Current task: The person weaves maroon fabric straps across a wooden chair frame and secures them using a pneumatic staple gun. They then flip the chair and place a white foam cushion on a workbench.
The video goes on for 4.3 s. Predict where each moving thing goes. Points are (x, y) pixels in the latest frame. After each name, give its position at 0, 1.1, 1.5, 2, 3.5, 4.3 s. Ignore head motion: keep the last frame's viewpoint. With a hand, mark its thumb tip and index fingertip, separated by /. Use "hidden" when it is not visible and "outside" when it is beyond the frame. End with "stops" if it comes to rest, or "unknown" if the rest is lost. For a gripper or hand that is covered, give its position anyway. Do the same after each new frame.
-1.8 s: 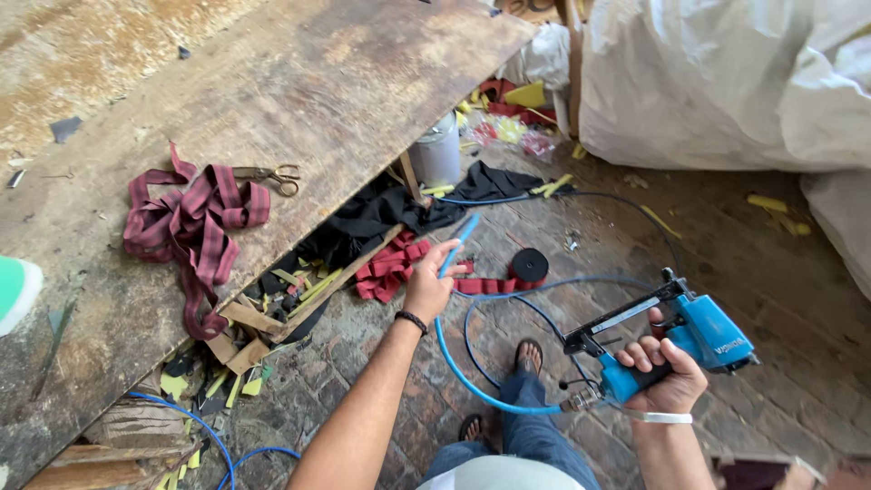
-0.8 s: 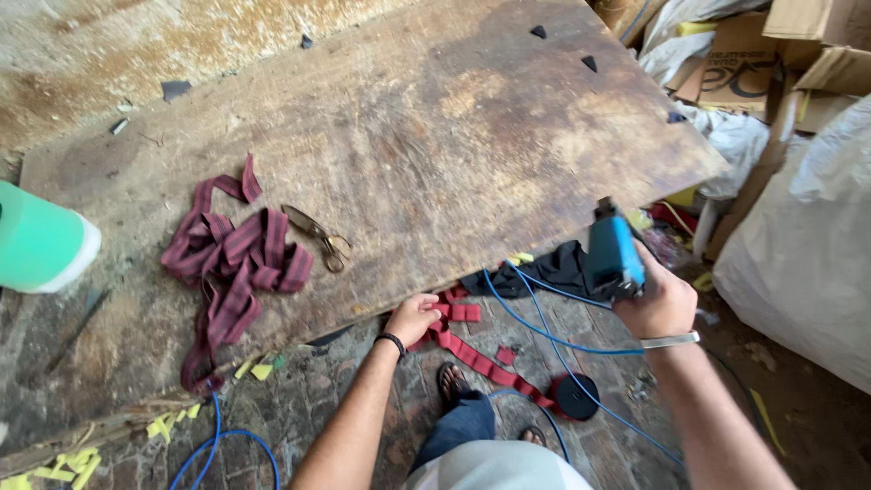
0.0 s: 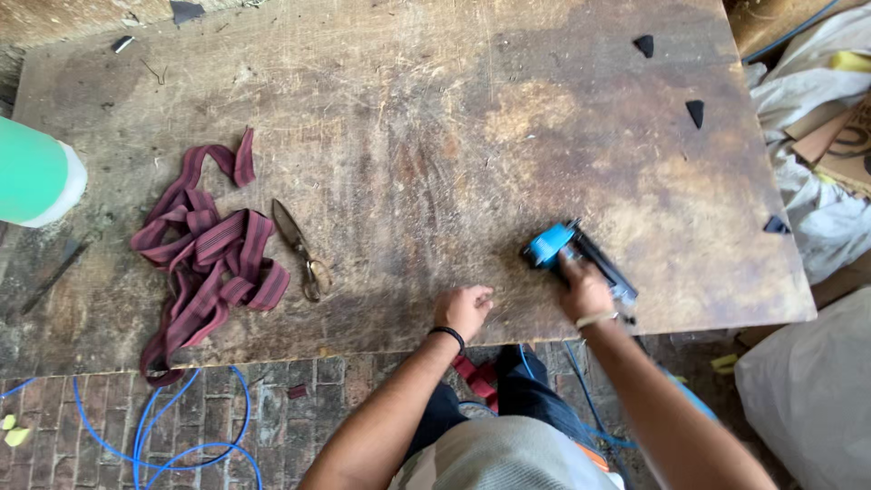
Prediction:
blue pneumatic staple gun: (572, 261) (514, 257) (514, 257) (514, 257) (514, 257) hidden
blue air hose: (687, 395) (632, 294) (632, 294) (632, 294) (632, 294) hidden
left hand: (492, 304)/(490, 291) (474, 282)/(474, 282) (473, 282)/(471, 278) (478, 271)/(471, 274) (264, 457)/(283, 461) outside
right hand: (555, 284)/(557, 254) (513, 206)/(509, 203) (515, 198)/(517, 193) (493, 209)/(497, 206) (299, 447)/(290, 441) outside

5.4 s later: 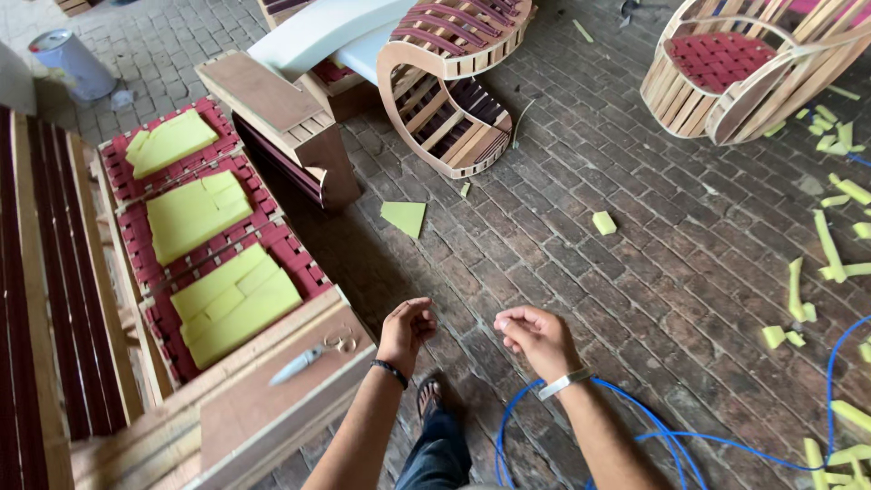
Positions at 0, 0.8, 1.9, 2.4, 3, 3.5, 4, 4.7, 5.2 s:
curved wooden chair frame with maroon straps: (453, 79) (453, 79) (469, 82) (485, 100) (490, 100) (490, 112) (502, 111) (510, 114) (520, 131)
left hand: (421, 301)/(427, 301) (466, 119)/(467, 122) (487, 15)/(468, 11) (513, 25)/(498, 31) (524, 63)/(508, 66) (560, 100)/(543, 104) outside (515, 1)/(502, 15) (559, 45)/(550, 53)
right hand: (504, 323)/(498, 320) (525, 95)/(520, 96) outside (527, 1)/(533, 22) (543, 21)/(559, 36) (539, 7)/(542, 31) (561, 19)/(553, 31) (615, 50)/(592, 50) (655, 106)/(631, 94)

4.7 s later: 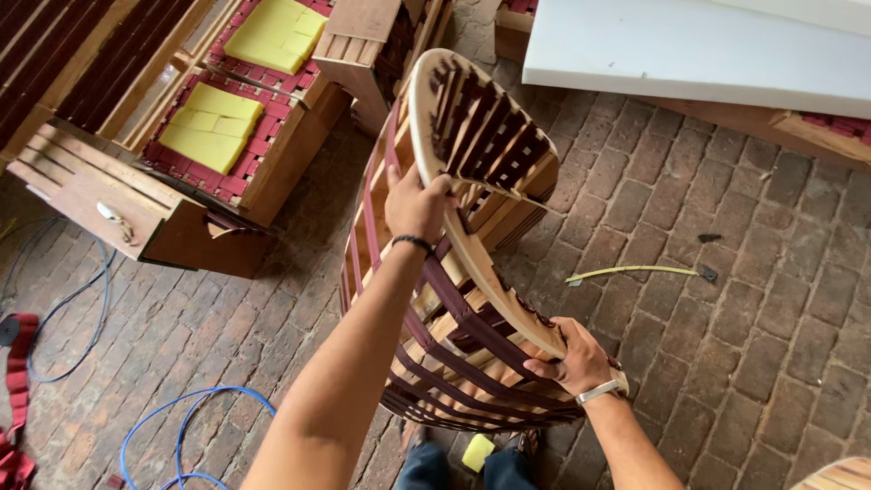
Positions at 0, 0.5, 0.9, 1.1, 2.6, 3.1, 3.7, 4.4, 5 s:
curved wooden chair frame with maroon straps: (456, 252) (379, 320) (318, 339) (295, 348) (180, 322) (315, 247) stops
left hand: (439, 179)/(436, 172) (382, 288)/(382, 279) (323, 364)/(328, 342) (286, 395)/(289, 367) outside/(270, 477) outside outside outside outside
right hand: (524, 363)/(553, 321) (466, 454)/(495, 410) outside/(411, 472) outside/(365, 478) (272, 476)/(285, 446) (311, 469)/(312, 456) (292, 440)/(293, 429) outside/(225, 480) (350, 479)/(355, 464)

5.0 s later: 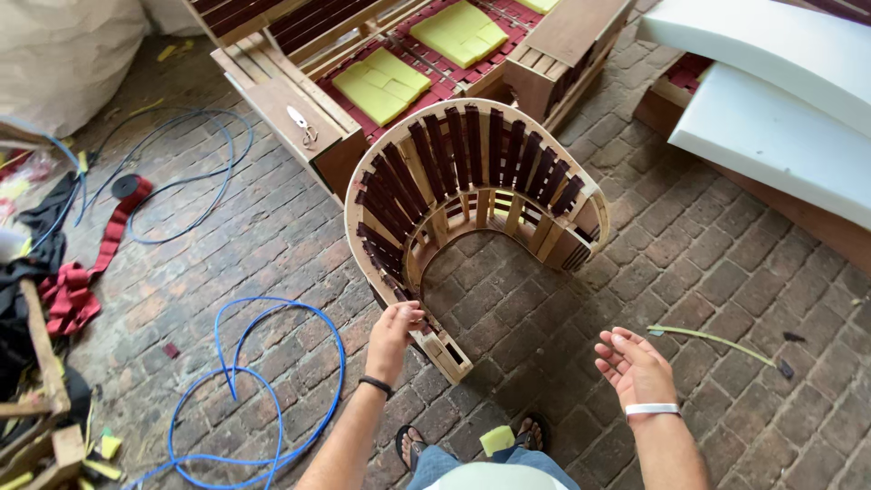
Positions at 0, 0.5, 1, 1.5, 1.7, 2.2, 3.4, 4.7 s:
left hand: (407, 307)/(418, 305) (385, 347)/(373, 337) (253, 379)/(253, 367) (133, 445)/(140, 432) (116, 441)/(124, 428) (98, 309)/(106, 304) (69, 168)/(82, 167) outside
right hand: (620, 339)/(618, 333) (574, 298)/(568, 293) (425, 286)/(423, 280) (312, 286)/(311, 283) (274, 274)/(275, 272) (246, 210)/(247, 209) (190, 153)/(191, 151) outside

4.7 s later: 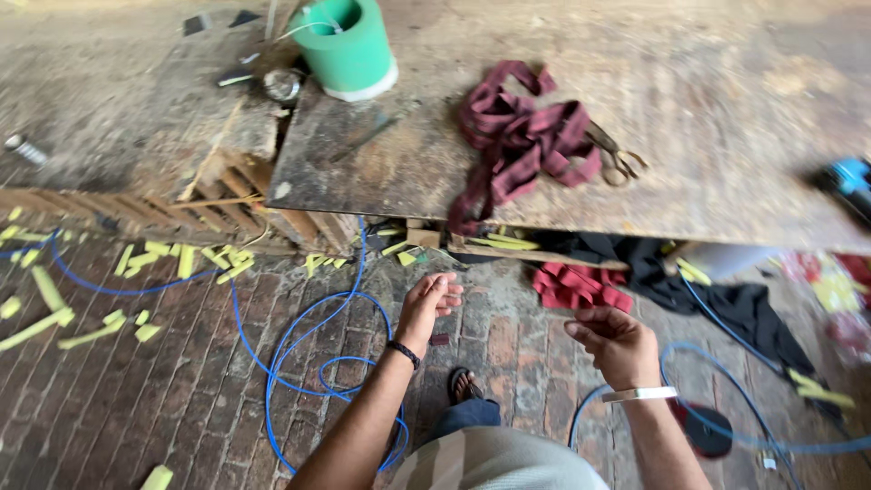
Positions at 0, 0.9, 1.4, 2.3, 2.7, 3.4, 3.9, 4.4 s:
left hand: (441, 278)/(454, 277) (222, 341)/(224, 345) outside/(105, 489) outside outside outside outside outside
right hand: (575, 330)/(581, 324) (166, 314)/(167, 328) outside outside outside outside outside outside

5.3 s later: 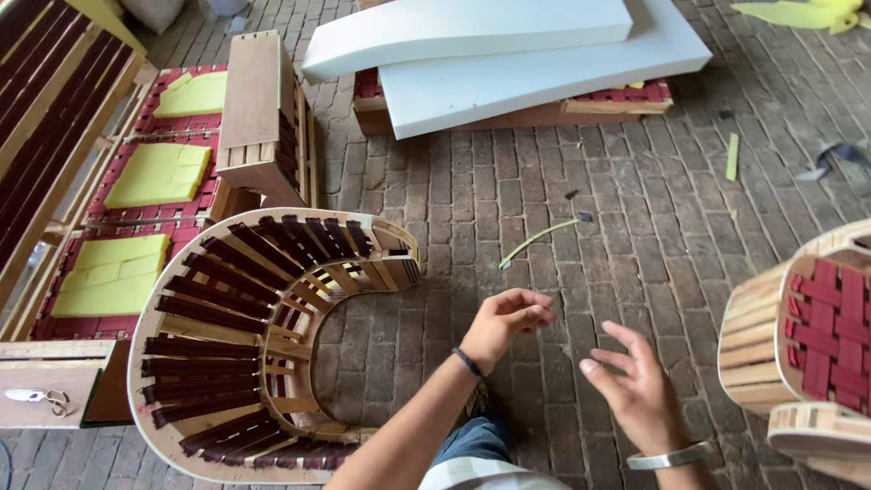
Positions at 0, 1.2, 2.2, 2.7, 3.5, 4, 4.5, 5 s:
white foam cushion: (470, 27) (470, 27) (470, 27) (470, 27) (470, 27) (470, 27) (445, 5) outside
left hand: (538, 307)/(548, 301) (541, 187)/(552, 187) (444, 122)/(449, 122) (445, 66)/(458, 83) (413, 14)/(421, 22) (407, 23)/(412, 28) (419, 21)/(423, 28) outside/(402, 3)
right hand: (588, 366)/(608, 327) (665, 227)/(671, 215) (530, 112)/(523, 101) (523, 53)/(515, 50) (465, 6)/(465, 10) (451, 36)/(456, 50) (455, 30)/(455, 55) outside

